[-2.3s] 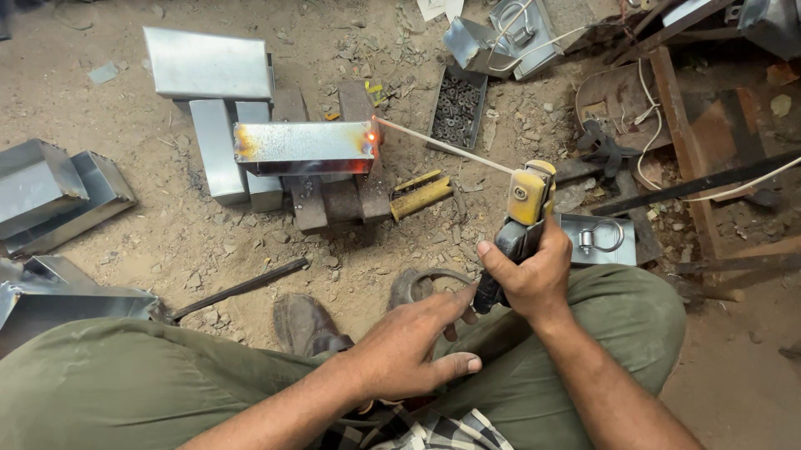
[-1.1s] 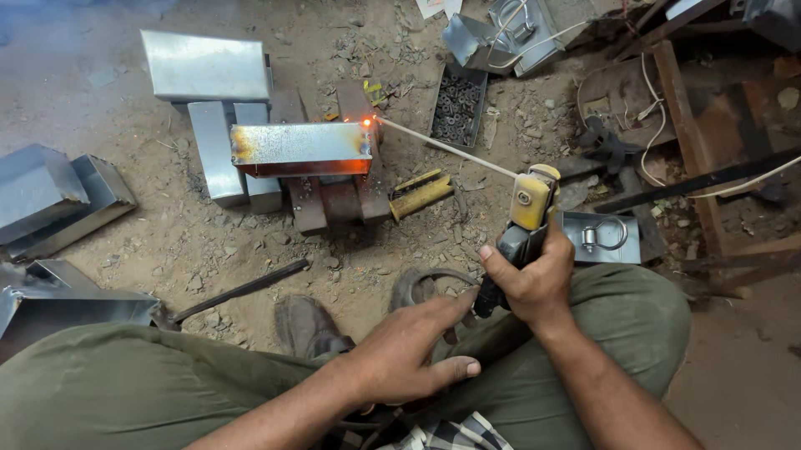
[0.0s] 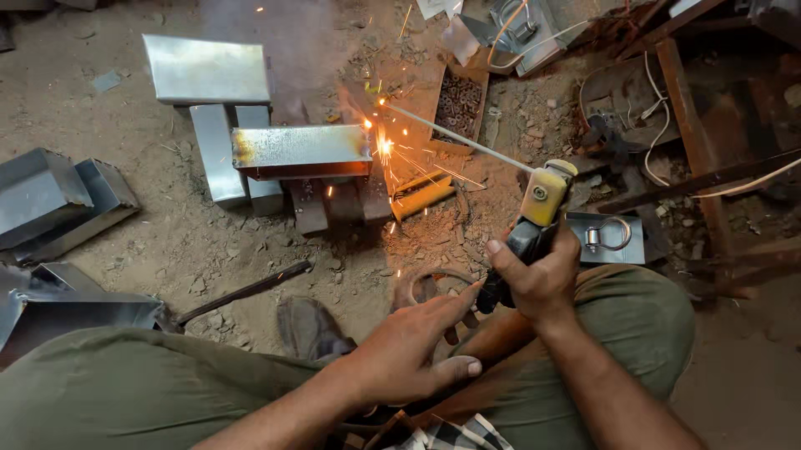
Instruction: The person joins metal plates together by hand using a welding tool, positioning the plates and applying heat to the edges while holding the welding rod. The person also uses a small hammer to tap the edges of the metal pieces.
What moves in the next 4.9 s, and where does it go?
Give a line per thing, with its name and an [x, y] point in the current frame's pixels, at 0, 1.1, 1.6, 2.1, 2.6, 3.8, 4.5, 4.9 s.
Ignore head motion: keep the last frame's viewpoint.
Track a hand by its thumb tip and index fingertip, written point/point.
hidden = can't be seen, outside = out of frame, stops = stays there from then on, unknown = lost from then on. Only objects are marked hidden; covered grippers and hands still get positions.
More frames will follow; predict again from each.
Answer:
yellow and black welding electrode holder with rod: [533, 226] [540, 218] [540, 220] [548, 217] [549, 219] [557, 214] [558, 220] [566, 213]
open galvanized sheet metal box: [302, 151] [314, 144] [295, 156] [316, 154] [318, 161] [306, 158] [168, 152] [238, 131]
left hand: [475, 369]/[477, 280] [306, 161]/[306, 137] [283, 111]/[288, 124] [280, 149]/[277, 141] [293, 132]/[283, 132] [299, 145]/[295, 146] [153, 135]/[150, 141] [225, 127]/[224, 128]
right hand: [492, 244]/[514, 231] [500, 229]/[523, 221] [501, 231]/[523, 223] [507, 229]/[529, 224] [508, 228]/[532, 223] [518, 222]/[541, 217] [525, 229]/[538, 216] [536, 226]/[539, 210]

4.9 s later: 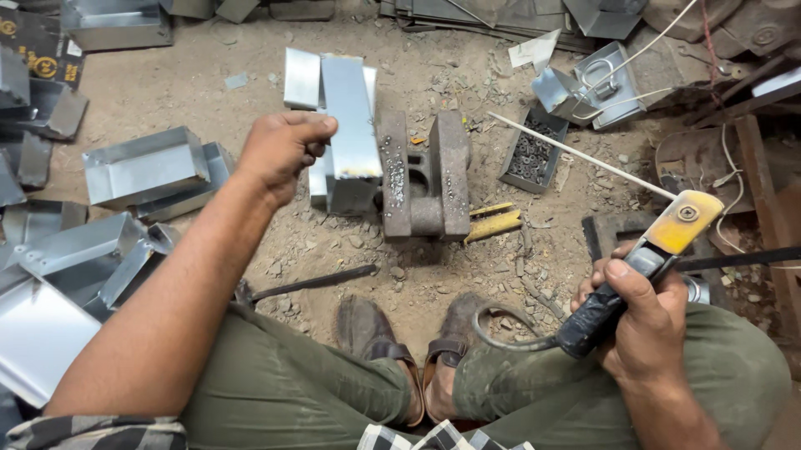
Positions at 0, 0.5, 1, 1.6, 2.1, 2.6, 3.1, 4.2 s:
yellow and black welding electrode holder with rod: [651, 260] [654, 256] [635, 257] [640, 260] [643, 263] [640, 259] [643, 258] [633, 261]
open galvanized sheet metal box: [349, 131] [367, 116] [253, 156] [263, 198] [257, 219] stops
open galvanized sheet metal box: [318, 179] [318, 179] [318, 179] [318, 179] [318, 179] [318, 179] [318, 179] [304, 152]
left hand: [334, 126]/[332, 127] [353, 130]/[349, 129] [267, 154]/[261, 153] [265, 199]/[257, 187] [257, 228]/[251, 214] [291, 182]/[282, 172] [312, 163]/[299, 152] [300, 152]/[299, 147]
right hand: [617, 267]/[620, 253] [621, 266]/[619, 252] [605, 261]/[608, 251] [605, 264]/[611, 254] [607, 264]/[613, 254] [606, 260]/[611, 252] [607, 260]/[614, 251] [597, 259]/[609, 258]

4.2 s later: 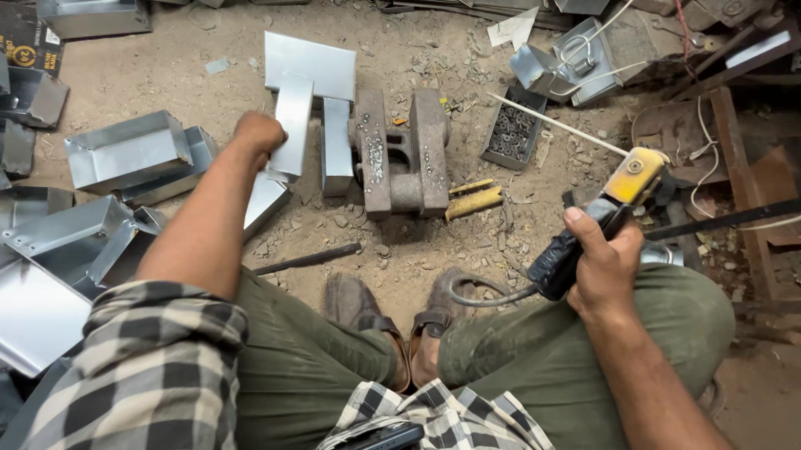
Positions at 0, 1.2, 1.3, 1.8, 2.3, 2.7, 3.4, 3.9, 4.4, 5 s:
yellow and black welding electrode holder with rod: [607, 212] [576, 224] [575, 225] [568, 230] [566, 229] [570, 230] [568, 227] [576, 233] stops
open galvanized sheet metal box: [290, 127] [386, 126] stops
left hand: [286, 134]/[284, 129] [377, 100]/[380, 93] [386, 104]/[381, 97] [534, 296]/[518, 270] [535, 298]/[518, 277] [534, 296]/[519, 275] [533, 297]/[523, 279] [533, 301]/[523, 278] [535, 305]/[518, 288] [537, 304]/[527, 288]
right hand: [575, 213]/[586, 213] [535, 234]/[565, 226] [534, 236]/[564, 227] [528, 240]/[555, 224] [528, 240]/[554, 226] [529, 241]/[558, 225] [527, 238]/[555, 224] [536, 243]/[563, 235] stops

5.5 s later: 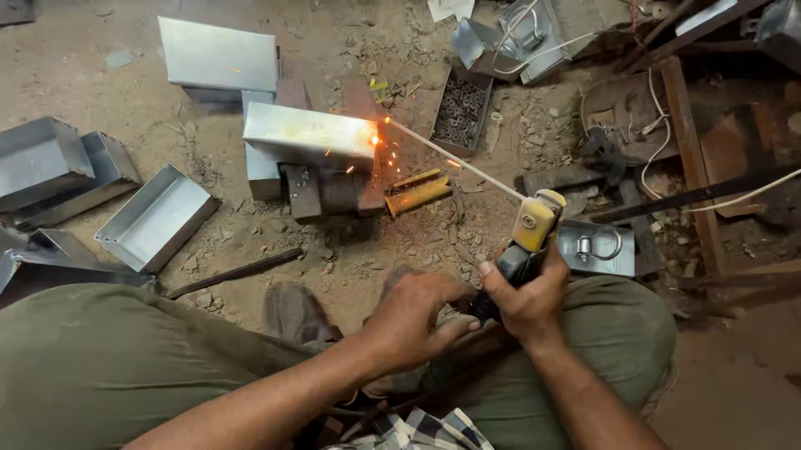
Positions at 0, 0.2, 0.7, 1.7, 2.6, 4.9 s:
yellow and black welding electrode holder with rod: [523, 252] [519, 252] [516, 255] [514, 254] [528, 246] [537, 235]
right hand: [483, 264]/[508, 246] [483, 267]/[508, 248] [481, 271]/[505, 253] [478, 272]/[501, 260] [492, 260]/[514, 249] [499, 248]/[522, 235]

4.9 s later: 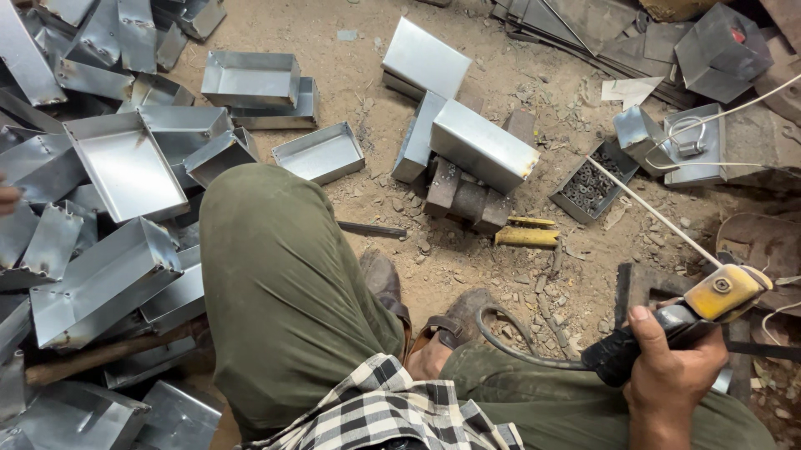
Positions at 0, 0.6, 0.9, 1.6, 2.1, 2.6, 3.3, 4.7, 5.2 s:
yellow and black welding electrode holder with rod: [686, 318] [684, 316] [685, 318] [677, 317] [673, 318] [678, 318] [662, 318] [674, 314] [663, 311]
right hand: [639, 311]/[666, 311] [640, 311]/[662, 312] [640, 311]/[663, 313] [631, 309]/[657, 308] [630, 312]/[657, 311] [631, 313]/[660, 308] [621, 308]/[648, 313] [629, 309]/[653, 303] [620, 305]/[645, 310]

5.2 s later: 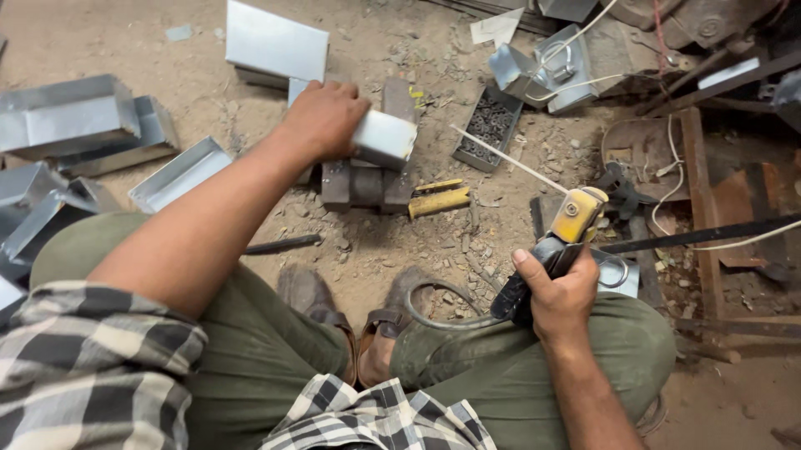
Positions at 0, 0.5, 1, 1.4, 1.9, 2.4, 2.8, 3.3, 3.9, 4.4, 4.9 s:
yellow and black welding electrode holder with rod: [557, 246] [556, 247] [544, 248] [539, 250] [529, 254] [536, 253] [534, 256] [535, 257] [532, 256] [536, 256] [538, 259]
open galvanized sheet metal box: [365, 134] [361, 119] [358, 122] [354, 118] [367, 118] stops
left hand: [352, 152]/[360, 110] [361, 121]/[359, 120] [360, 120]/[355, 116] [360, 118]/[360, 120] [370, 120]/[370, 127] [494, 308]/[494, 289] stops
right hand: [520, 253]/[543, 250] [519, 254]/[540, 247] [502, 259]/[533, 242] [497, 260]/[529, 247] [492, 264]/[522, 248] [499, 261]/[523, 252] [498, 263]/[526, 248] [498, 262]/[526, 252] [497, 264]/[523, 253] [498, 263]/[526, 252] [501, 262]/[534, 252]

